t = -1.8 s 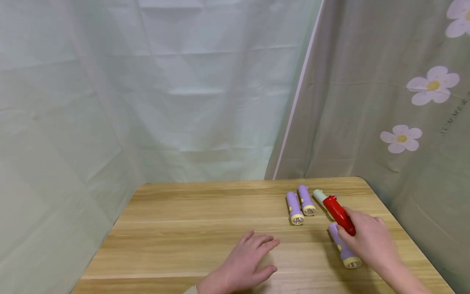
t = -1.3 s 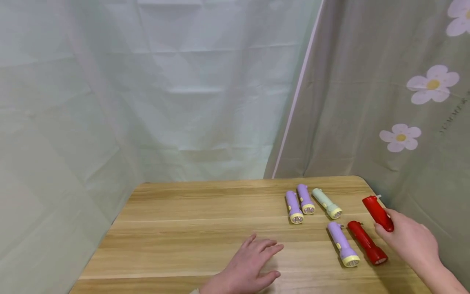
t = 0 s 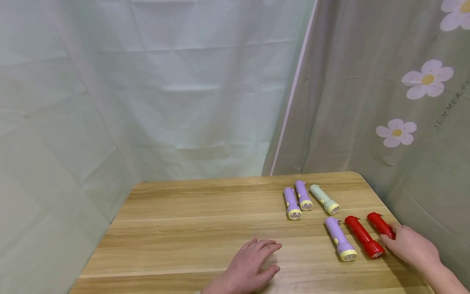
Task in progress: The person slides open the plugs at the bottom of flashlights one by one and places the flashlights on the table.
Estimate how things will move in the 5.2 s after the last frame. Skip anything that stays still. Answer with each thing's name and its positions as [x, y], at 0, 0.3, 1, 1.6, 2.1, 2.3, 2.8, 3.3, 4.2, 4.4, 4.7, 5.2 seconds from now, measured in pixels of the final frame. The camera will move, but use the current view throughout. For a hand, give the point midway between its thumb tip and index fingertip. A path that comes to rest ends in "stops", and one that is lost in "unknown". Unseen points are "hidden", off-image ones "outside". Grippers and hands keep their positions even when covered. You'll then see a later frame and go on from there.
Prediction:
pale green flashlight: [325, 199] [325, 199] [325, 199] [325, 199] [322, 197] [322, 196] [322, 196] [323, 195] [308, 188] [303, 189] [292, 195] [275, 203]
left hand: [273, 257] [273, 257] [268, 242] [271, 235] [271, 233] [270, 232] [270, 232] [268, 232] [259, 226] [256, 222] [248, 210] [247, 198]

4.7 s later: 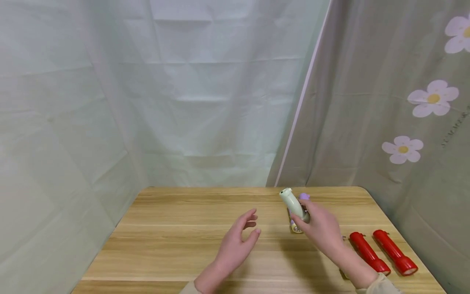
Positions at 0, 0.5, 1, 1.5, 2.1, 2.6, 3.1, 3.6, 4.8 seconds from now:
pale green flashlight: [295, 207] [278, 214] [269, 216] [266, 217] [264, 219] [262, 220] [261, 221] [261, 222] [261, 227]
left hand: [251, 220] [251, 208] [251, 208] [249, 209] [247, 211] [246, 214] [244, 216] [244, 219] [245, 222]
right hand: [286, 211] [269, 219] [261, 220] [258, 220] [257, 221] [256, 221] [256, 223] [256, 223] [255, 228]

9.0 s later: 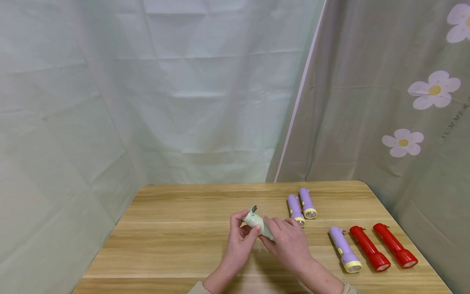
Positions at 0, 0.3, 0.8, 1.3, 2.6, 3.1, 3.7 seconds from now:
pale green flashlight: [261, 225] [261, 225] [262, 225] [261, 226] [275, 218] [298, 211] [331, 205]
left hand: [247, 220] [247, 220] [247, 219] [246, 219] [246, 219] [247, 233] [247, 240]
right hand: [254, 227] [254, 228] [254, 227] [254, 227] [268, 221] [292, 214] [323, 207]

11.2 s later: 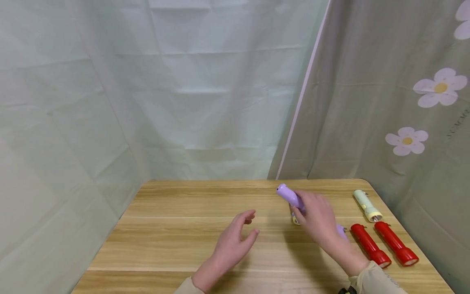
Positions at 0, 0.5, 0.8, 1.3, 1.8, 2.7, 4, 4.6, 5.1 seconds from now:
purple flashlight with yellow rim: [294, 199] [284, 207] [276, 209] [271, 212] [267, 213] [266, 215] stops
left hand: [249, 221] [246, 213] [248, 207] [251, 204] [251, 207] [248, 209] stops
right hand: [286, 201] [276, 209] [270, 211] [263, 213] [261, 214] [260, 216] stops

